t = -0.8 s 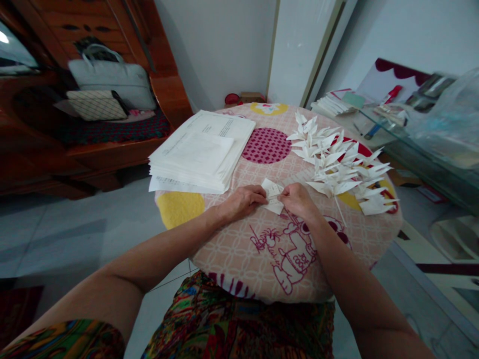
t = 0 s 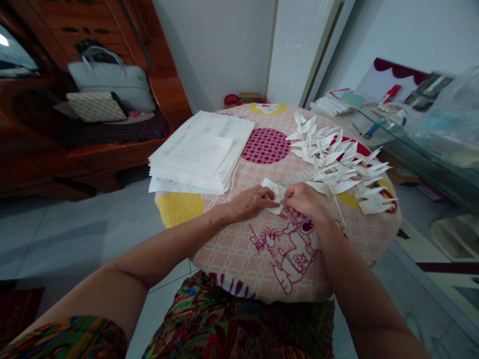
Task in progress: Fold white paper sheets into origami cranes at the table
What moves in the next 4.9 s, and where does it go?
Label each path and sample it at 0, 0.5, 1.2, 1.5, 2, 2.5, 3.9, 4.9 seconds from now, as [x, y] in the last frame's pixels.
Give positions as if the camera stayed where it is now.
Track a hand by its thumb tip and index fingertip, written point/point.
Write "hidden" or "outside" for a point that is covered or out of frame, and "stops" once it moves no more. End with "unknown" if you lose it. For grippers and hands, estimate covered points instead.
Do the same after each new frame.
small folded white paper: [274, 194] [272, 200] [272, 190] [267, 187] [268, 192] [272, 192] [270, 190] [267, 201]
left hand: [261, 205]/[280, 209] [260, 195]/[267, 192] [262, 179]/[262, 183] [265, 182]/[258, 189] [262, 181]/[254, 188] [253, 169]/[255, 183] [261, 193]/[259, 192] [248, 206]/[260, 209]
right hand: [282, 204]/[285, 204] [283, 191]/[286, 194] [278, 186]/[282, 189] [275, 187]/[276, 190] [269, 197]/[268, 194] [272, 197]/[270, 194] [282, 189]/[270, 184] [282, 211]/[272, 213]

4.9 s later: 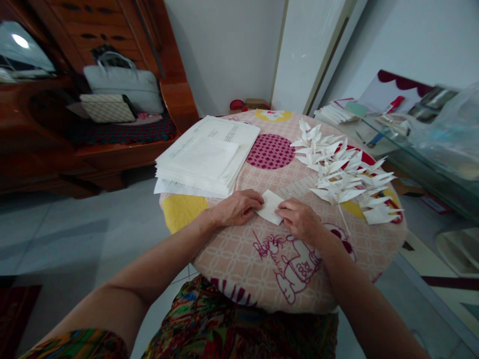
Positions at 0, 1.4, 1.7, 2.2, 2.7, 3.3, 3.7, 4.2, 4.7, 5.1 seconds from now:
left hand: [251, 211]/[263, 214] [273, 208]/[270, 210] [272, 208]/[270, 210] [271, 208]/[269, 209] [272, 208]/[270, 209] [272, 208]/[270, 209] [272, 208]/[270, 209] [273, 207]/[270, 209] [260, 201]/[262, 207] [256, 210]/[260, 207]
right hand: [285, 217]/[275, 219] [284, 217]/[285, 223] [284, 218]/[284, 223] [282, 217]/[285, 221] [282, 217]/[285, 218] [281, 215]/[286, 217] [298, 192]/[301, 195] [279, 206]/[280, 204] [275, 211]/[274, 207] [274, 211]/[272, 207]

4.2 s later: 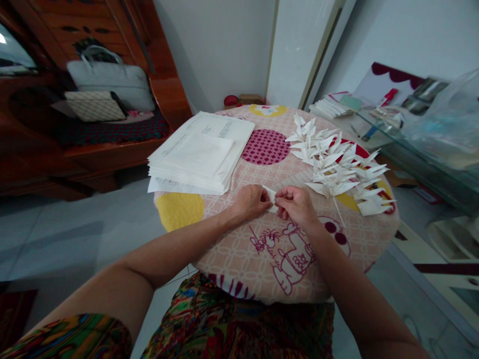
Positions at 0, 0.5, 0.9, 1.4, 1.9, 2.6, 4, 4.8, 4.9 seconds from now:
left hand: [269, 202]/[266, 205] [256, 197]/[258, 202] [252, 205]/[256, 203] [253, 204]/[256, 202] [253, 203]/[256, 201] [246, 203]/[252, 202] [249, 202]/[246, 206] [266, 217]/[276, 215] [267, 217]/[278, 214]

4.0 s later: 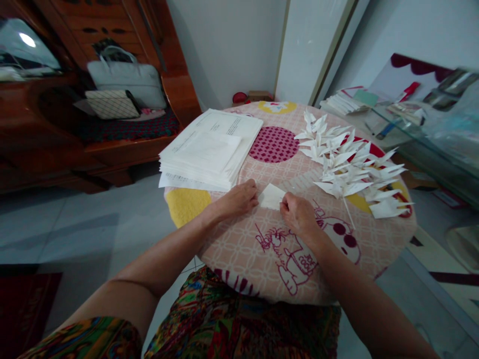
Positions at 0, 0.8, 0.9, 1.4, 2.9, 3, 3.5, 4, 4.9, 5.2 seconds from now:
left hand: [255, 200]/[253, 204] [272, 215]/[283, 213] [274, 215]/[284, 213] [262, 217]/[275, 214] [258, 201]/[255, 204] [258, 201]/[254, 204] [254, 201]/[252, 203] [252, 200]/[253, 201] [274, 189]/[283, 183] [281, 194]/[283, 191]
right hand: [284, 203]/[283, 205] [282, 204]/[282, 207] [281, 203]/[283, 206] [284, 203]/[285, 204] [274, 207]/[266, 208] [273, 207]/[265, 209] [273, 210]/[261, 209] [271, 211]/[261, 210] [284, 208]/[285, 209] [284, 206]/[289, 207]

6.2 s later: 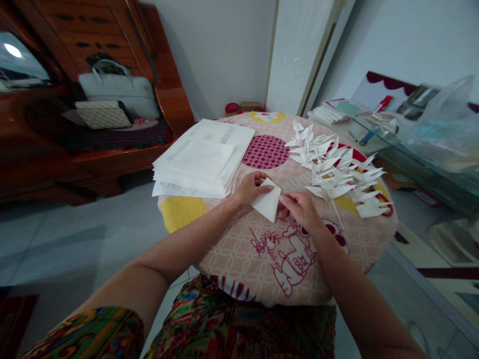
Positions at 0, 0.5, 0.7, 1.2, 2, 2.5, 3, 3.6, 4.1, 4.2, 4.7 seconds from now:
small folded white paper: [268, 200] [273, 209] [270, 210] [270, 210] [268, 205] stops
left hand: [273, 189]/[270, 182] [267, 200]/[267, 192] [262, 201]/[264, 194] [260, 216]/[268, 216] [263, 217]/[265, 218] [265, 217]/[264, 219] [266, 213]/[264, 217] [262, 206]/[261, 211] stops
right hand: [278, 198]/[278, 204] [279, 203]/[278, 200] [278, 205]/[278, 205] [281, 213]/[269, 216] [271, 224]/[269, 218] [273, 219]/[272, 223] [274, 216]/[275, 222] [278, 211]/[271, 205] [276, 212]/[273, 209] [276, 211]/[272, 208] [277, 211]/[267, 209]

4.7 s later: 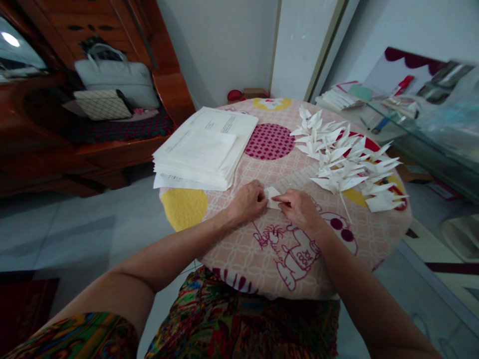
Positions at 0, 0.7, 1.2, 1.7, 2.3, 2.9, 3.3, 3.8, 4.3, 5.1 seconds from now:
left hand: [264, 198]/[262, 205] [263, 199]/[262, 204] [263, 202]/[270, 198] [265, 203]/[273, 198] [267, 202]/[272, 197] [259, 202]/[266, 198] [259, 202]/[265, 197] [258, 203]/[266, 197] [258, 204]/[270, 193] [262, 204]/[275, 196]

